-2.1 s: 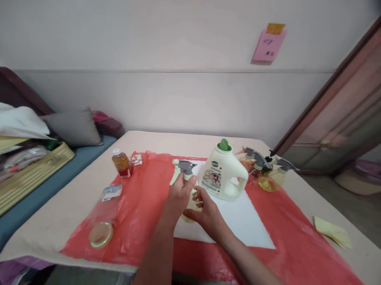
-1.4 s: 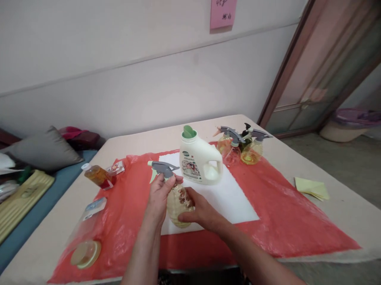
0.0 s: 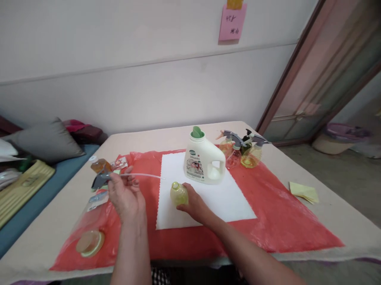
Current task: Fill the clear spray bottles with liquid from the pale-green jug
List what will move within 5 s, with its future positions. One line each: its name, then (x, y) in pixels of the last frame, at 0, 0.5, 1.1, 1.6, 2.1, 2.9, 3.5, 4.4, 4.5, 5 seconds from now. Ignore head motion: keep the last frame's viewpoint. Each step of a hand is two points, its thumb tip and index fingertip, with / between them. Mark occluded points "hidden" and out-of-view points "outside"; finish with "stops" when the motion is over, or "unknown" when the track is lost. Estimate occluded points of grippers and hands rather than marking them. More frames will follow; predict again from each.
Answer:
pale-green detergent jug: (202, 159) (203, 159) (225, 155) (251, 163) (253, 160) (259, 158) (261, 156) (262, 156) stops
grey trigger spray head with dip tube: (102, 180) (109, 179) stops
left hand: (111, 172)/(121, 169) (120, 171)/(127, 171) (122, 171)/(128, 171) (124, 171)/(129, 171) (125, 170)/(131, 172) (127, 170)/(132, 173) (126, 171)/(131, 172) stops
right hand: (178, 208)/(181, 185) (204, 166)/(208, 161) (213, 162)/(230, 140) (217, 181)/(228, 151) (213, 183)/(218, 156) (213, 183)/(214, 157) stops

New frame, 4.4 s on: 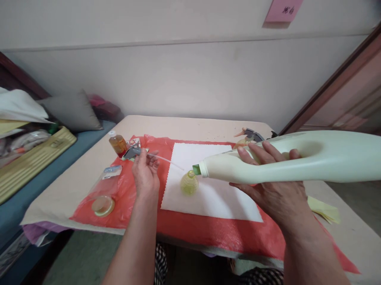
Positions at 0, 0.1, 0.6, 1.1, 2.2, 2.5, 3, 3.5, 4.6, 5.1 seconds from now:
right hand: (232, 177)/(241, 149) (233, 176)/(241, 149) (235, 175)/(243, 148) (235, 175)/(243, 147) (240, 172)/(241, 149) (238, 172)/(238, 149) (236, 172)/(232, 152) (236, 171)/(230, 152) (238, 171)/(230, 153) (238, 173)/(238, 149)

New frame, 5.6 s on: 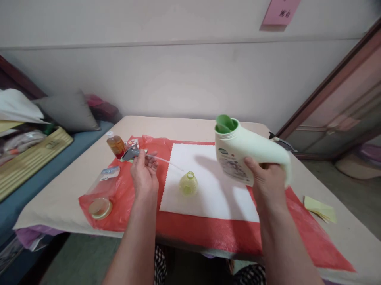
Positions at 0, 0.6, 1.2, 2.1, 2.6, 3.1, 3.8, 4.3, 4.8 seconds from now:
pale-green detergent jug: (245, 152) (221, 150) (224, 151) stops
clear yellowish ribbed spray bottle: (189, 184) (189, 184) (194, 184) (207, 175) (204, 180) (200, 175) (201, 174) (199, 178) (199, 174)
grey trigger spray head with dip tube: (131, 154) (143, 150) (164, 149) (176, 152) (171, 150) (168, 149) (169, 148) (173, 147) (166, 146)
left hand: (142, 149)/(146, 151) (156, 148)/(157, 151) (178, 153)/(178, 153) (183, 153)/(186, 156) (181, 152)/(182, 155) (178, 152)/(180, 154) (177, 151)/(179, 153) (179, 152)/(182, 154) (173, 150)/(177, 153)

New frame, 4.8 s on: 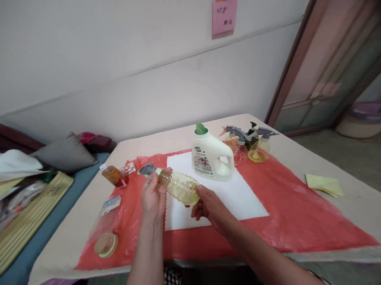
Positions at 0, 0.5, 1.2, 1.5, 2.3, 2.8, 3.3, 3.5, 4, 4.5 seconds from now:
pale-green detergent jug: (211, 155) (211, 155) (211, 155) (211, 155) (211, 155) (202, 159) (180, 171) (172, 172) (180, 176) (182, 178)
clear yellowish ribbed spray bottle: (182, 188) (190, 191) (243, 163) (245, 163) (250, 166) stops
grey trigger spray head with dip tube: (148, 169) (172, 169) (247, 134) (249, 138) (254, 148) stops
left hand: (156, 171)/(162, 172) (183, 174)/(181, 170) (191, 177)/(188, 171) (192, 178)/(190, 174) (184, 175)/(183, 173) (181, 175)/(180, 174) (183, 179)/(179, 182) (173, 182)/(161, 178) (168, 186)/(166, 177) (170, 186)/(168, 180)
right hand: (196, 184)/(190, 194) (183, 207)/(191, 176) (236, 167)/(246, 151) unknown

